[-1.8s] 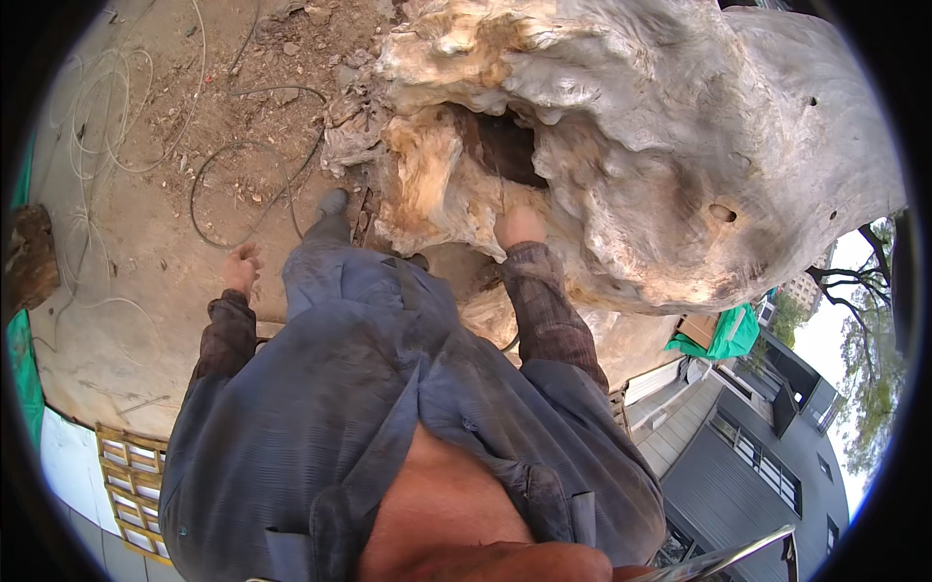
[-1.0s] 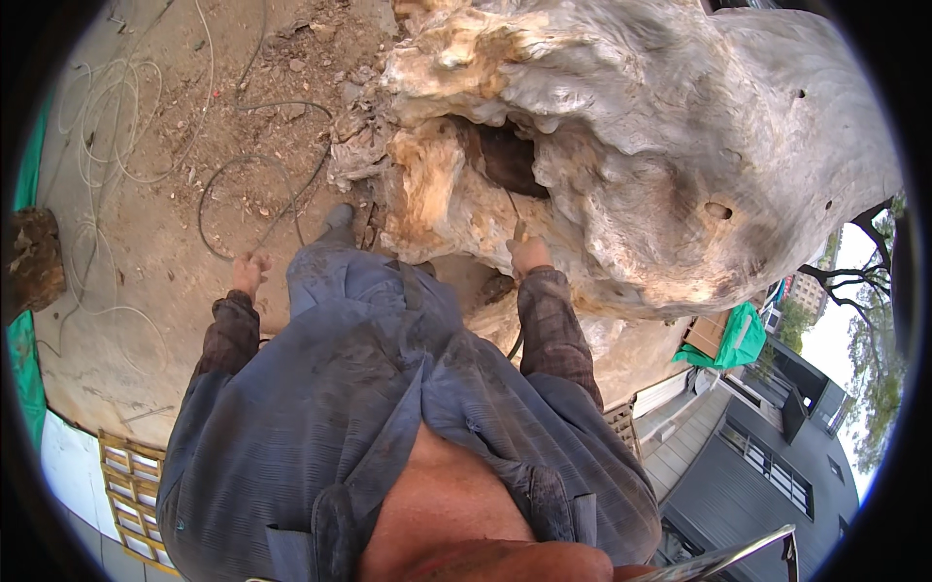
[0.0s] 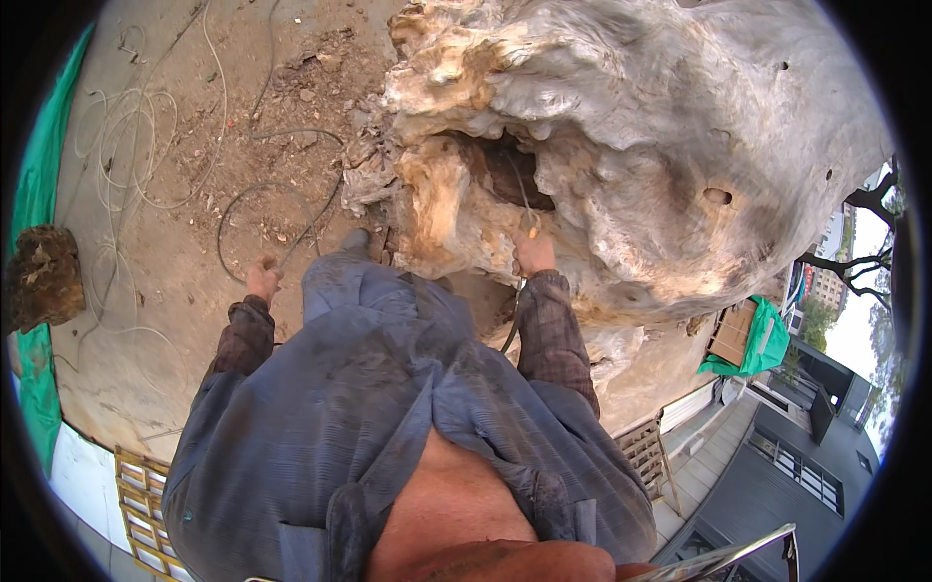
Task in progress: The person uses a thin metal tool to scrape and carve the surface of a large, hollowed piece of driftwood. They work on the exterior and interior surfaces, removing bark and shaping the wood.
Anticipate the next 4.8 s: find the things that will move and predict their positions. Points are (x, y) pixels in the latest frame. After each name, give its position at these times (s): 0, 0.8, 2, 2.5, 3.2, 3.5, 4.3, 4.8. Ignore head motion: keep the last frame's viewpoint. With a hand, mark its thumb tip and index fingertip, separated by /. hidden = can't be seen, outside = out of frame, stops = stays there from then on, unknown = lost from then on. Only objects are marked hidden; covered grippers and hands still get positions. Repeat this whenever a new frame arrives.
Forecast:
air blow gun with long thin metal nozzle: (530, 215) (512, 200) (526, 317) (505, 326) (523, 390) (518, 405) (560, 413) (567, 395)
left hand: (279, 272)/(274, 257) (278, 271)/(282, 261) (271, 249)/(284, 248) (297, 238)/(302, 238) (440, 284)/(440, 274) (549, 316)/(550, 306) (714, 337)/(724, 333) (701, 312)/(708, 313)
right hand: (512, 232)/(520, 248) (501, 227)/(509, 239) (507, 343)/(512, 350) (487, 356)/(494, 352) (511, 404)/(509, 401) (507, 412)/(498, 414) (557, 411)/(545, 417) (569, 390)/(557, 398)

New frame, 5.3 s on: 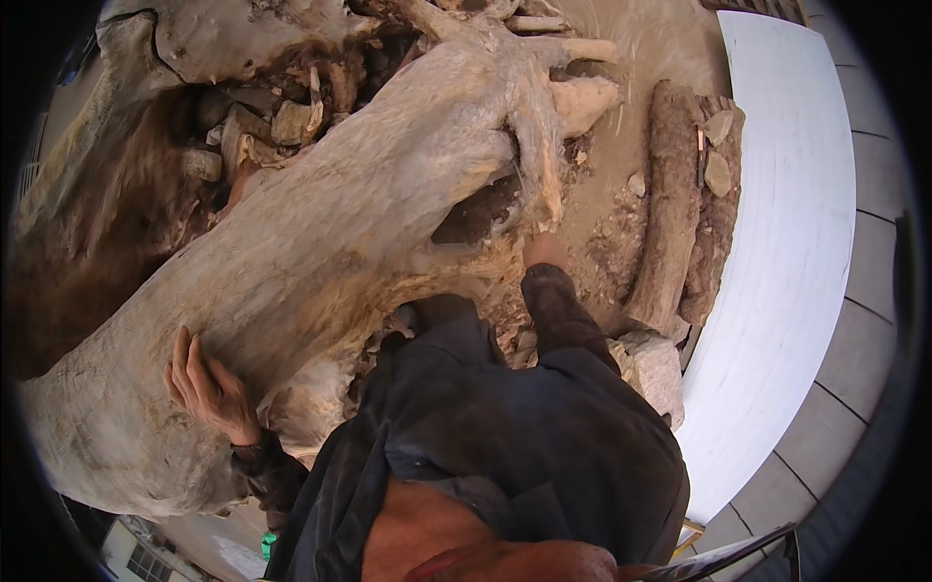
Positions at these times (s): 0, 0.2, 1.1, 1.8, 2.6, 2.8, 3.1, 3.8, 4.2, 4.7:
air blow gun with long thin metal nozzle: (533, 224) (526, 222) (521, 193) (518, 193) (513, 163) (475, 129) (403, 120) (269, 99) (230, 92) (221, 106)
left hand: (200, 358)/(193, 336) (201, 357)/(195, 336) (204, 357)/(199, 335) (206, 360)/(200, 334) (188, 414)/(174, 390) (198, 410)/(184, 383) (196, 422)/(182, 402) (208, 429)/(192, 410) (213, 429)/(198, 414) (212, 426)/(205, 416)
right hand: (525, 235)/(538, 245) (523, 238)/(536, 247) (518, 220)/(530, 226) (522, 223)/(529, 223) (516, 201)/(534, 206) (478, 166)/(499, 166) (415, 146)/(443, 143) (286, 117)/(306, 108) (244, 111)/(264, 96) (231, 125)/(254, 110)

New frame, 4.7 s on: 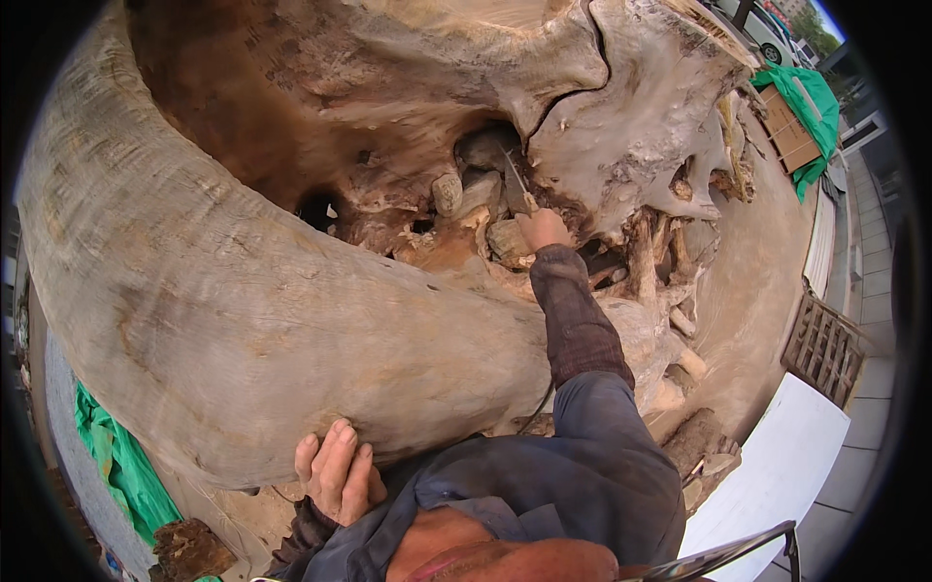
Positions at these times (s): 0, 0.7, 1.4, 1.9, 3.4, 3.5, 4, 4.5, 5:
air blow gun with long thin metal nozzle: (524, 191) (546, 251) (556, 306) (579, 300) (616, 316) (615, 318) (588, 310) (580, 307) (553, 290)
left hand: (357, 462)/(363, 451) (354, 457)/(356, 446) (350, 458)/(357, 449) (350, 457)/(352, 447) (332, 453)/(338, 447) (331, 452)/(337, 446) (336, 454)/(341, 446) (337, 452)/(343, 446) (351, 451)/(354, 448)
right hand: (518, 216)/(535, 225) (541, 269)/(557, 277) (564, 331)/(577, 333) (578, 318)/(590, 319) (609, 334)/(622, 338) (607, 336)/(620, 340) (585, 331)/(601, 343) (574, 323)/(592, 326) (563, 320)/(581, 331)

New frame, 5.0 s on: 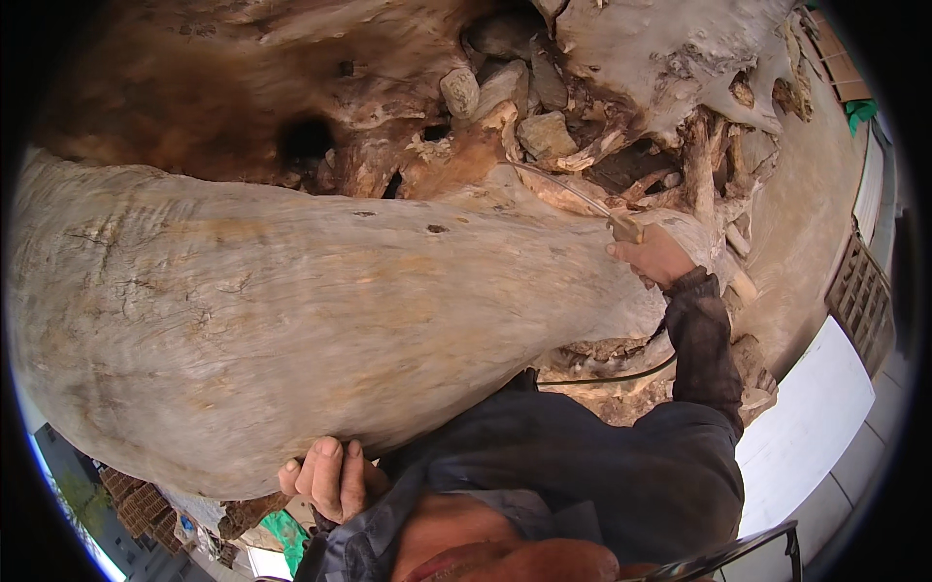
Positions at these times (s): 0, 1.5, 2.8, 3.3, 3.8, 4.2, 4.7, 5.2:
air blow gun with long thin metal nozzle: (599, 210) (494, 186) (611, 244) (601, 250) (590, 228) (569, 209) (561, 172) (532, 130)
left hand: (352, 450)/(355, 447) (368, 459)/(358, 457) (349, 461)/(349, 456) (360, 472)/(330, 461) (362, 476)/(331, 470) (355, 473)/(330, 484) (365, 464)/(339, 471) (360, 445)/(359, 432)
right hand: (611, 249)/(632, 263) (527, 206)/(548, 193) (651, 292)/(666, 287) (648, 288)/(658, 276) (654, 250)/(644, 222) (629, 209)/(622, 175) (629, 168)/(624, 144) (588, 129)/(581, 109)

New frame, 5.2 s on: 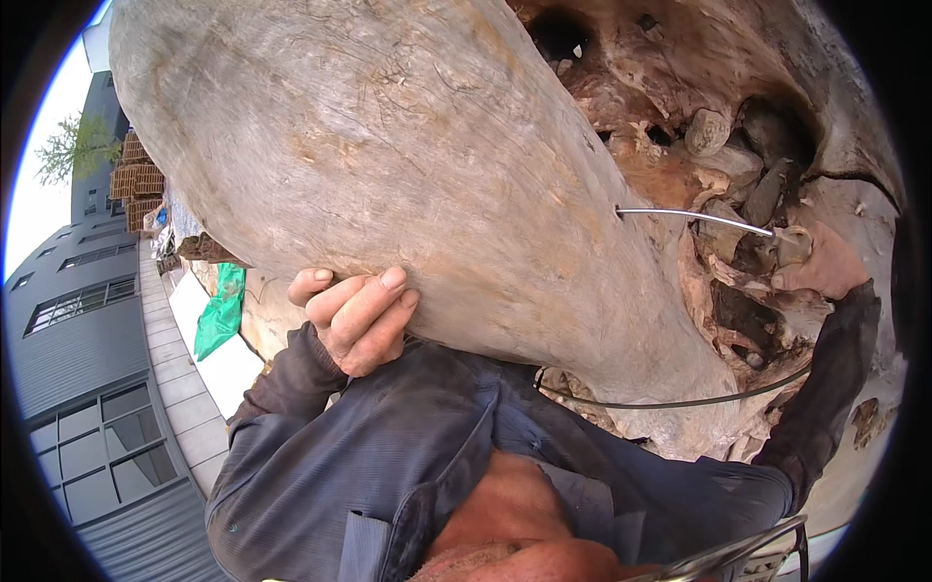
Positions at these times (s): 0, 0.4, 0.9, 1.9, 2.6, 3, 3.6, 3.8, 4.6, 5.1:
air blow gun with long thin metal nozzle: (740, 226) (737, 212) (858, 236) (659, 398) (297, 378) (232, 305) (257, 277) (263, 283) (216, 269) (221, 279)
left hand: (393, 305)/(407, 297) (400, 303)/(411, 303) (422, 310)/(419, 313) (445, 344)/(439, 336) (262, 299)/(237, 297) (302, 238)/(277, 216) (323, 250)/(291, 223) (316, 250)/(287, 229) (299, 247)/(276, 234) (301, 247)/(282, 229)
right hand: (772, 274)/(781, 255) (772, 268)/(792, 264) (843, 302)/(849, 300) (536, 499)/(617, 468) (335, 423)/(371, 420) (263, 392)/(328, 390) (281, 372)/(311, 394) (270, 375)/(289, 400) (225, 338)/(222, 354) (226, 335)/(221, 353)

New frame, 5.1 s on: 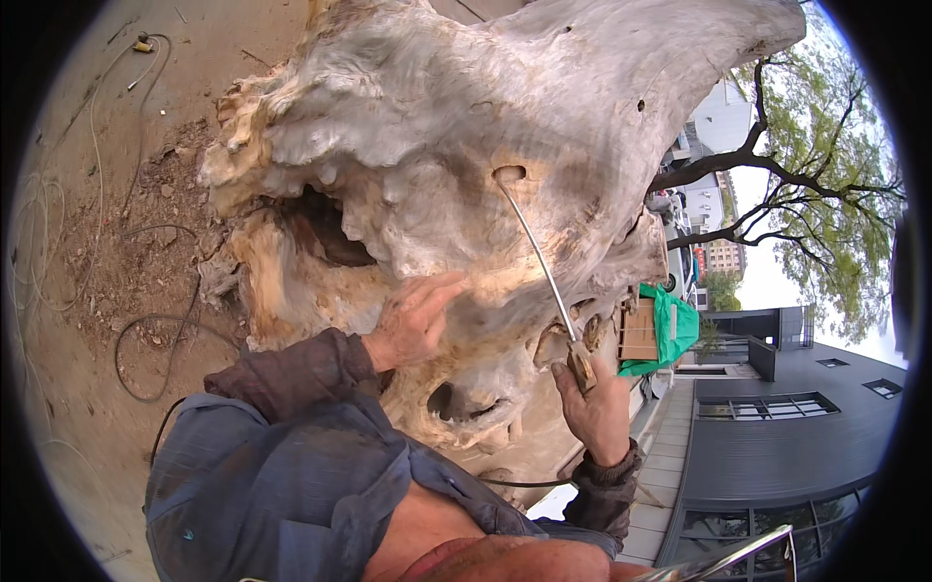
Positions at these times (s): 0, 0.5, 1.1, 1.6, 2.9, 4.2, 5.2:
air blow gun with long thin metal nozzle: (562, 308) (592, 290) (691, 217) (688, 214) (705, 149) (667, 86) (655, 214)
left hand: (433, 310)/(458, 286) (429, 306)/(451, 284) (427, 309)/(451, 292) (428, 308)/(451, 292) (433, 313)/(455, 301) (345, 82)/(340, 53) (336, 70)/(328, 51)
right hand: (555, 367)/(576, 369) (591, 352)/(597, 351) (677, 272)/(679, 281) (676, 263)/(683, 282) (716, 200)/(735, 220) (674, 138)/(700, 174) (635, 270)/(642, 292)

